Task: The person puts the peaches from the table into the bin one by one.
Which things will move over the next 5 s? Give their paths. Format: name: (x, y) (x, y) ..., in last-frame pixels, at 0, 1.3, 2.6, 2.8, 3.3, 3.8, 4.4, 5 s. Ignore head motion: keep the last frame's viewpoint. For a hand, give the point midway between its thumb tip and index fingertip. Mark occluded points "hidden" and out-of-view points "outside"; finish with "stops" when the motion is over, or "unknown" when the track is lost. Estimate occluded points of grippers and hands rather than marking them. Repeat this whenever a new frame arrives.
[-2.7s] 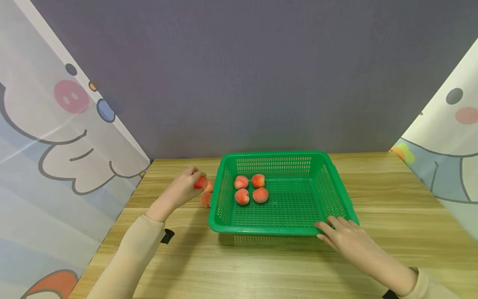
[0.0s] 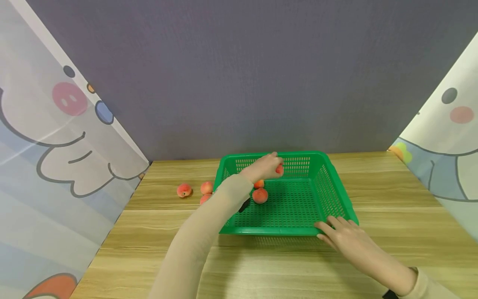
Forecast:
red-orange peach: (278, 169) (280, 178) (280, 181) stops
left hand: (283, 170) (286, 177) (284, 182) (285, 182) (289, 180) (289, 179) (275, 190) (247, 186)

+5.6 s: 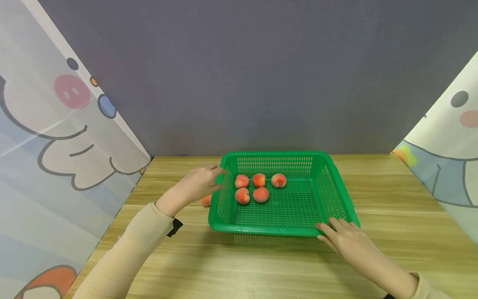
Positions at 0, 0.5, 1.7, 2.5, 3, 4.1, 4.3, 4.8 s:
left hand: (223, 184) (207, 184) (209, 200) (209, 200) (209, 200) (208, 203) (207, 202) (203, 195)

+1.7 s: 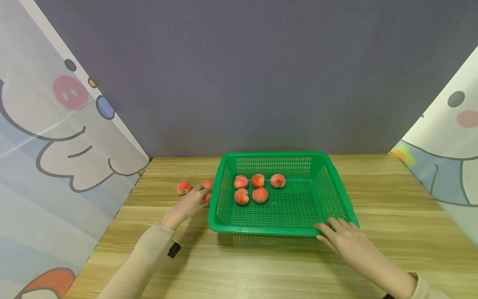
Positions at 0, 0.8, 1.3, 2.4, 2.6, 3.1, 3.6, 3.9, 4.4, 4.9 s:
red-orange peach: (206, 198) (205, 197) (206, 196) (207, 196) (206, 195) (204, 192) (201, 188) (199, 184) (198, 176) (208, 167)
left hand: (208, 201) (208, 201) (208, 201) (207, 204) (206, 203) (203, 196) (199, 192) (197, 189) (198, 180) (206, 171)

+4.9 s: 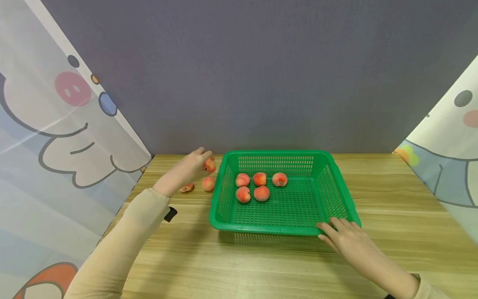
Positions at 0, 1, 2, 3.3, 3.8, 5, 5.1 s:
red-orange peach: (209, 165) (242, 158) (272, 168) (282, 193) (281, 196) stops
left hand: (207, 169) (245, 161) (276, 173) (285, 197) (284, 201) stops

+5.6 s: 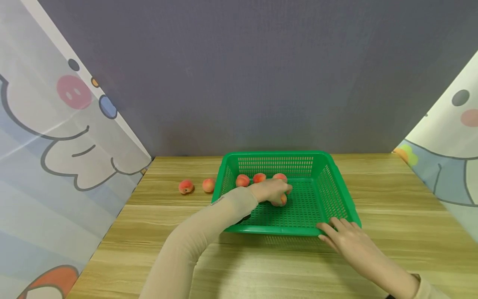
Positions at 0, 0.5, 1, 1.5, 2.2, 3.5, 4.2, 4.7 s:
left hand: (288, 203) (290, 201) (287, 198) (281, 189) (256, 173) (196, 171) (190, 180) (187, 182)

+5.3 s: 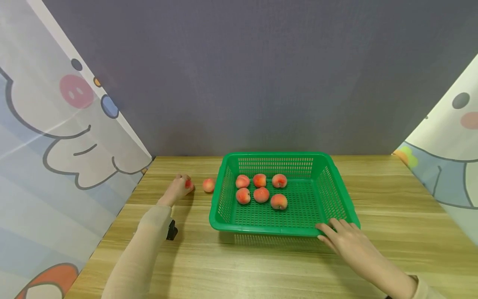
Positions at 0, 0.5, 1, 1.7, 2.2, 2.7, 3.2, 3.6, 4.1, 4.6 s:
red-orange peach: (187, 185) (187, 185) (187, 185) (185, 184) (187, 180) (191, 173) (200, 165) (209, 160) (220, 157) (244, 154)
left hand: (187, 185) (184, 187) (184, 188) (183, 186) (185, 180) (190, 173) (199, 165) (209, 160) (221, 157) (247, 154)

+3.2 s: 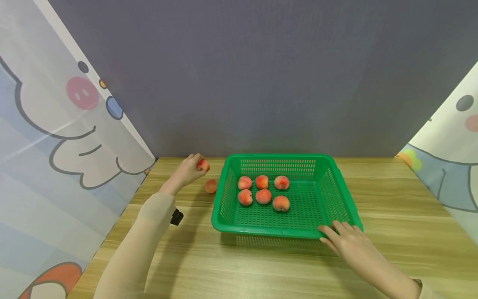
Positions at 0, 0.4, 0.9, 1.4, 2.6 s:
red-orange peach: (202, 166) (212, 161) (222, 157) (246, 155) (287, 164)
left hand: (202, 166) (212, 161) (224, 158) (249, 155) (293, 165)

